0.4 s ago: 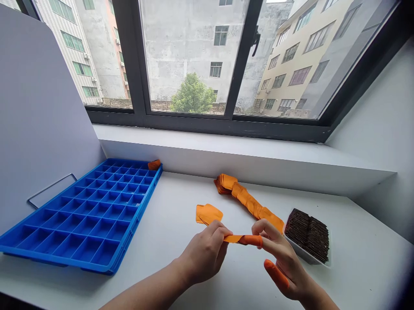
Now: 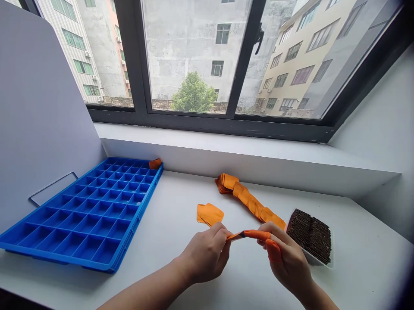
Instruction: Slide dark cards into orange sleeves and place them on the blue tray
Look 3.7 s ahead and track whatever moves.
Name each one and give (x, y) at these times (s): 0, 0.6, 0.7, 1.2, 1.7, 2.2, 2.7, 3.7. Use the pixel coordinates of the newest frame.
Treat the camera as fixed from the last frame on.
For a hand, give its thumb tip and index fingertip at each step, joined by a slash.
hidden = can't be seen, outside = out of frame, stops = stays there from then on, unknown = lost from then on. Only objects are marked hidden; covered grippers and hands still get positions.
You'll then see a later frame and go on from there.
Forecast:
left hand: (226, 243)/(234, 242) (226, 243)/(235, 238) (225, 243)/(234, 238) (225, 243)/(234, 238) (224, 242)/(233, 238) (223, 241)/(232, 239) (223, 241)/(231, 238) (223, 238)/(230, 234)
right hand: (269, 241)/(246, 231) (258, 234)/(251, 230) (260, 234)/(254, 231) (258, 234)/(255, 235) (261, 233)/(266, 247) (258, 234)/(280, 259) (256, 235)/(269, 251) (256, 244)/(239, 233)

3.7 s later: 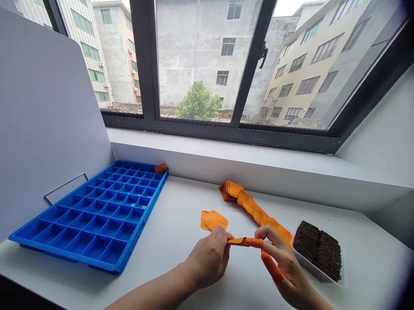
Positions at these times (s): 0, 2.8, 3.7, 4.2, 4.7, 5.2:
orange sleeve: (235, 241) hidden (235, 245) (234, 247) (238, 247) (235, 251)
right hand: (261, 253)/(244, 241) (247, 251)/(244, 238) (248, 246)/(246, 235) (250, 250)/(246, 248) (249, 248)/(247, 248) (246, 246)/(246, 250)

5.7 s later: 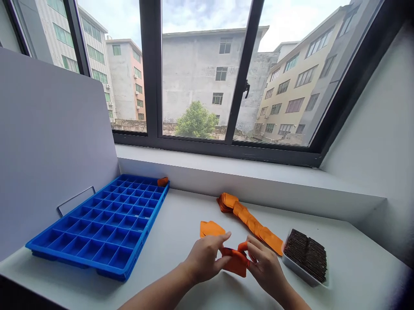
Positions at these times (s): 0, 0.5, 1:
orange sleeve: (235, 263) (237, 259) (230, 249)
left hand: (230, 260)/(232, 240) (229, 252)/(237, 251) (223, 244)/(231, 241)
right hand: (237, 251)/(240, 255) (236, 249)/(243, 256) (233, 253)/(234, 246)

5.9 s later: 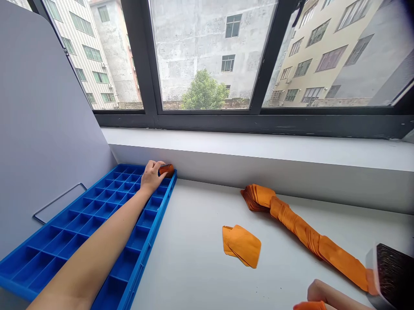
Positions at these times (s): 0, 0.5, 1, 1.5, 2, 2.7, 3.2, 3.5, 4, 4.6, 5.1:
orange sleeve: (245, 244) (245, 244) (245, 244) (245, 244) (246, 244) (245, 247) (261, 260) (274, 274) outside outside outside
small pile of orange sleeves: (240, 246) (240, 246) (240, 246) (240, 246) (240, 246) (262, 285) hidden hidden hidden hidden hidden
left hand: (164, 172)/(164, 164) (166, 174)/(163, 169) (166, 173)/(161, 172) (204, 198)/(203, 190) (240, 262)/(244, 245) (245, 260)/(241, 262) (253, 263)/(248, 267) (269, 286)/(261, 288) outside/(290, 302) outside outside

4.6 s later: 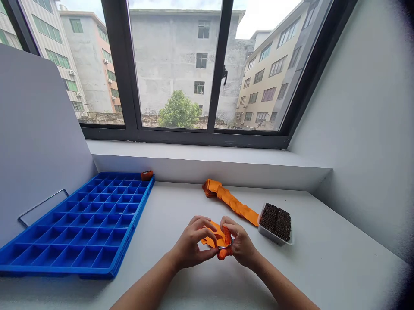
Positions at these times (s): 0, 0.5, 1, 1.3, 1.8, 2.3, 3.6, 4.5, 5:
orange sleeve: (221, 245) (220, 247) (210, 228) (211, 230) (212, 234) (212, 234) (214, 235) (213, 235) (209, 229)
plastic tub of dark cards: (276, 223) (276, 223) (276, 223) (274, 224) (275, 224) (268, 227) stops
left hand: (220, 250)/(217, 244) (220, 248)/(222, 249) (207, 229)/(211, 227) (208, 229)/(212, 232) (209, 233)/(210, 237) (210, 235)/(209, 238) (210, 236)/(210, 240) (210, 236)/(210, 238) (208, 227)/(213, 224)
right hand: (218, 260)/(227, 244) (220, 264)/(223, 245) (251, 211)/(260, 196) (279, 207)/(280, 217) (278, 210)/(276, 218) (273, 213)/(267, 216) (265, 216)/(261, 209) (270, 213)/(266, 211) (269, 219)/(262, 213)

